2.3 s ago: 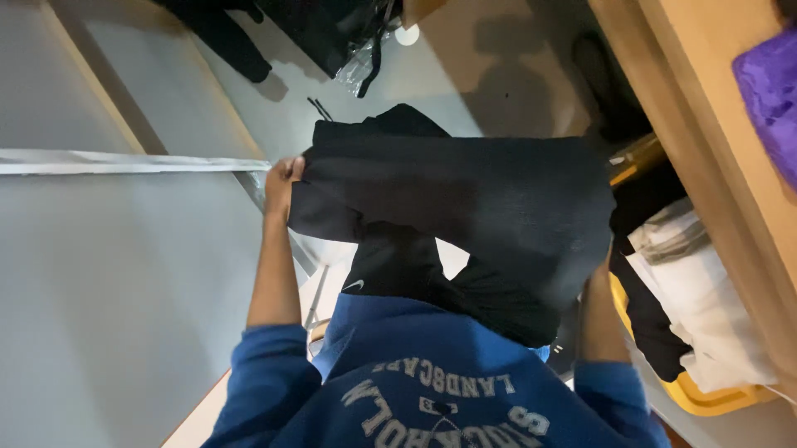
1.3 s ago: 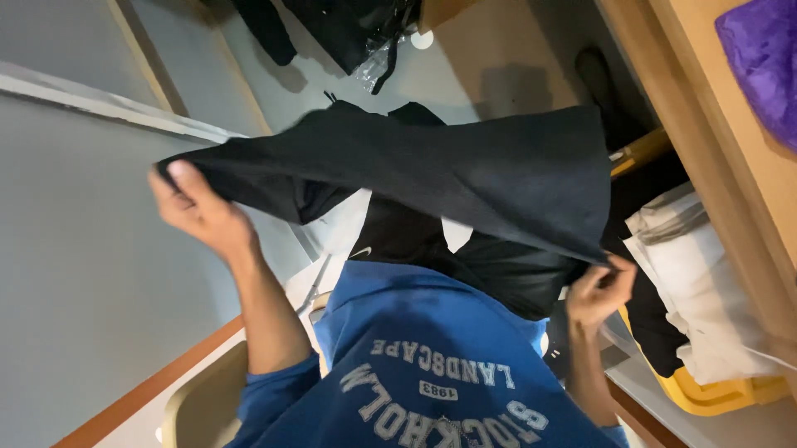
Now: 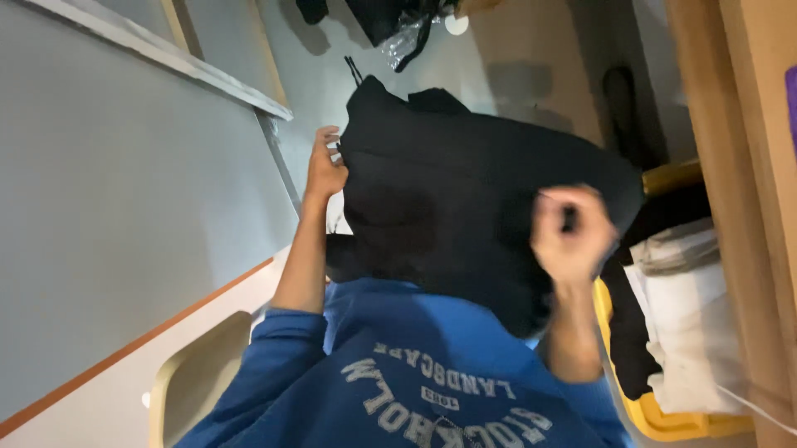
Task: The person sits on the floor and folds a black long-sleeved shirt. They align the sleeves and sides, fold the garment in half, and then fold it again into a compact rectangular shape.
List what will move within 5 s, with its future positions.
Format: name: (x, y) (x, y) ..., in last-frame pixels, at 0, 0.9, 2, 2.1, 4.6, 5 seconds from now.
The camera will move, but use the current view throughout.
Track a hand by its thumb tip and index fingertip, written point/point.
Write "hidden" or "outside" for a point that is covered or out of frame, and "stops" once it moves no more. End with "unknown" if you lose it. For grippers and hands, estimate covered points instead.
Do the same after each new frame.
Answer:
black long-sleeved shirt: (467, 199) (475, 157) (489, 165) (487, 156) (523, 61) (534, 168)
left hand: (340, 163)/(336, 133) (349, 152)/(348, 145) (341, 66)/(328, 68) (339, 48)/(330, 43) outside (503, 87)/(500, 51)
right hand: (548, 199)/(550, 198) (385, 167)/(393, 132) (438, 239)/(441, 206) (435, 236)/(441, 198) unknown

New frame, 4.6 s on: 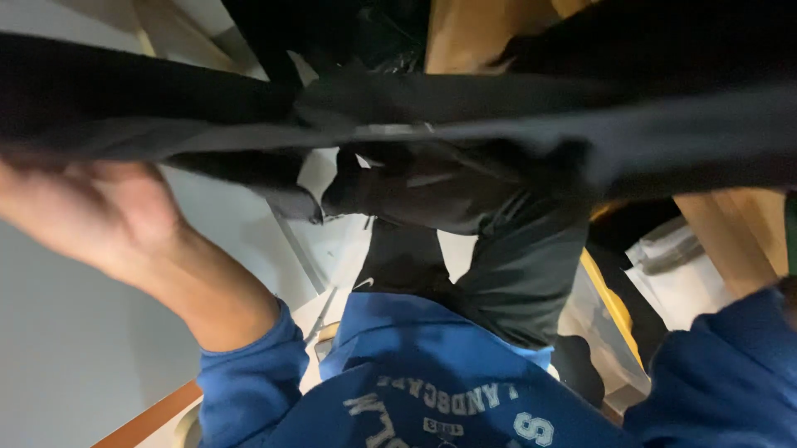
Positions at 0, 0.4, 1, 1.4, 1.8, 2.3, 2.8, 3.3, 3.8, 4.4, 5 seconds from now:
black long-sleeved shirt: (417, 143) (465, 217) (463, 200) (456, 192) (460, 191) (468, 175) (469, 174) (466, 169) (460, 168) stops
left hand: outside/(25, 109) (416, 161)/(408, 134) (424, 199)/(424, 177) (408, 201)/(411, 188) (425, 212)/(427, 184) (488, 192)/(479, 177) (479, 191)/(480, 174) (477, 191)/(480, 180) (477, 195)/(480, 184) (472, 201)/(479, 188) (473, 211)/(483, 192)

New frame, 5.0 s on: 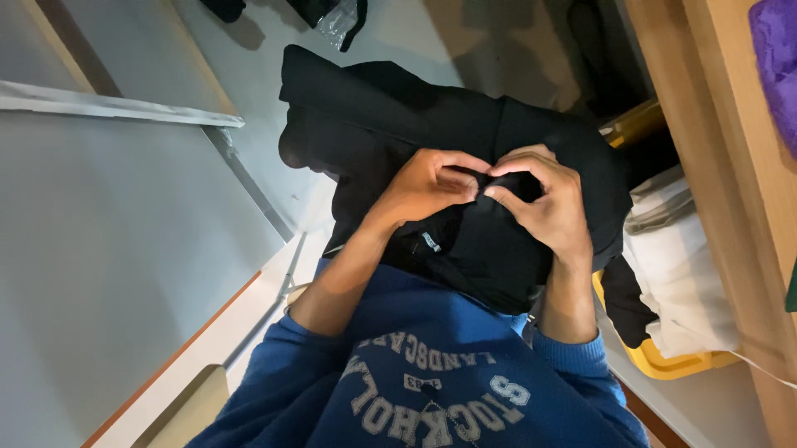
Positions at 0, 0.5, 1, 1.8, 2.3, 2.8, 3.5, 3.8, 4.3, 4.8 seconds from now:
black long-sleeved shirt: (463, 147) (464, 147) (466, 147) (470, 148) (469, 146) (473, 162) (479, 162) (480, 162) (476, 173) (467, 172)
left hand: (473, 197)/(487, 174) (470, 192)/(482, 165) (464, 194)/(482, 168) (465, 189)/(475, 161) (471, 182)/(477, 155) (471, 182)/(478, 155) (476, 179)/(473, 156) (481, 188)/(478, 149) (440, 170)/(432, 137) (417, 142)/(418, 128)
right hand: (485, 192)/(495, 172) (481, 196)/(489, 182) (475, 201)/(479, 186) (474, 197)/(476, 183) (474, 195)/(480, 178) (476, 192)/(483, 180) (489, 184)/(493, 179) (494, 190)/(493, 185) (518, 156)/(517, 142) (494, 144)/(516, 147)

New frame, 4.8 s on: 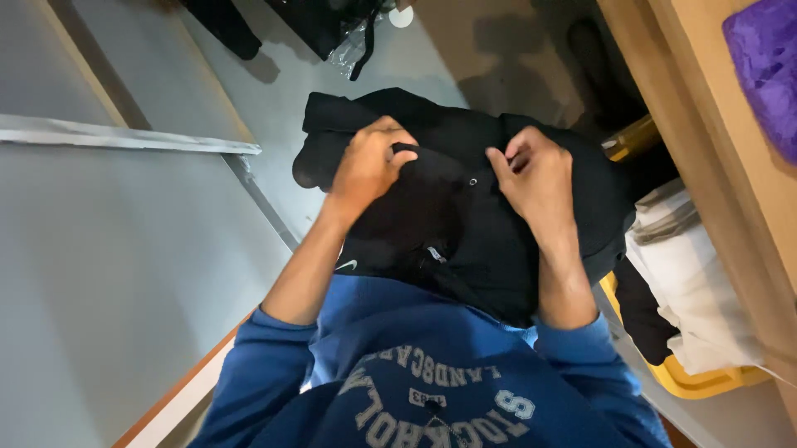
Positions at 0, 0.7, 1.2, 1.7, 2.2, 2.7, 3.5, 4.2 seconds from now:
left hand: (414, 158)/(415, 145) (427, 145)/(408, 142) (413, 159)/(418, 146) (438, 129)/(419, 121) (442, 135)/(436, 128) (441, 130)/(437, 124) (443, 141)/(438, 144) (437, 188)/(428, 185)
right hand: (487, 156)/(509, 159) (505, 173)/(528, 150) (506, 174)/(521, 146) (487, 169)/(511, 148) (489, 172)/(506, 157) (502, 168)/(507, 158) (473, 169)/(489, 168) (525, 199)/(523, 191)

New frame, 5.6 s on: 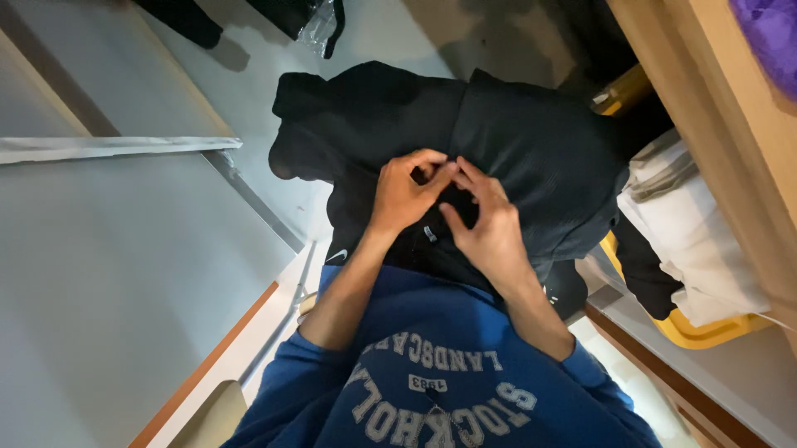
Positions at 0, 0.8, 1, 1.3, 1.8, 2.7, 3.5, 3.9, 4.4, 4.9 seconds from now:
black long-sleeved shirt: (458, 156) (469, 168) (469, 171) (465, 180) (454, 178) stops
left hand: (451, 166)/(444, 162) (451, 170)/(448, 159) (451, 183)/(448, 178) (458, 222)/(452, 217) (455, 232)/(454, 225) (413, 197)/(413, 183) (465, 313)/(470, 307) (452, 267)/(460, 258) (446, 228)/(452, 210) (441, 218)/(445, 208)
right hand: (445, 206)/(465, 160) (561, 200)/(625, 177) (564, 213)/(619, 188) (577, 254)/(610, 225) (584, 211)/(610, 208) (518, 193)/(531, 197) (537, 208)/(551, 194) (541, 207)/(551, 198) (533, 204)/(539, 197) (540, 198)/(550, 191)

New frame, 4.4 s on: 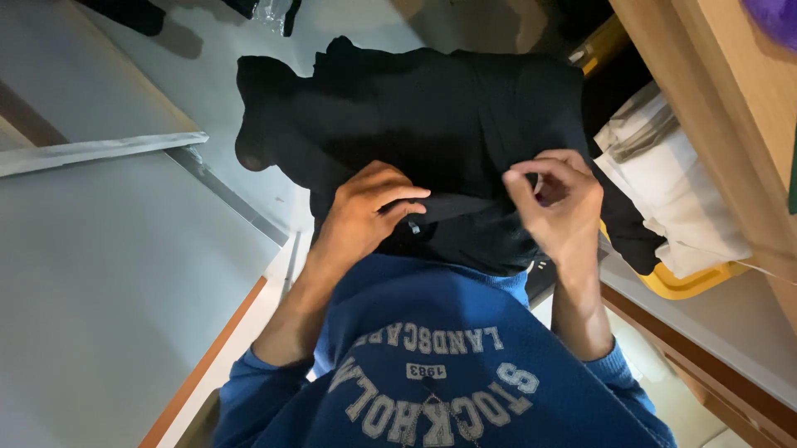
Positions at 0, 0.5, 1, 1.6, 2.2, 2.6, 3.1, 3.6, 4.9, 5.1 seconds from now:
black long-sleeved shirt: (433, 156) (431, 156) (431, 159) (437, 151) (440, 155) (429, 133) stops
left hand: (423, 209)/(427, 190) (418, 198)/(419, 188) (415, 189)/(412, 167) (386, 148)/(380, 126) (422, 148)/(416, 125) (447, 155)/(452, 138) stops
right hand: (512, 176)/(517, 168) (518, 168)/(528, 160) (522, 165)/(518, 167) (572, 134)/(567, 127) (502, 151)/(503, 149) (464, 159)/(468, 152) (463, 159)/(470, 157) (473, 172)/(466, 164) (462, 160)/(463, 160) (461, 157)/(462, 157)

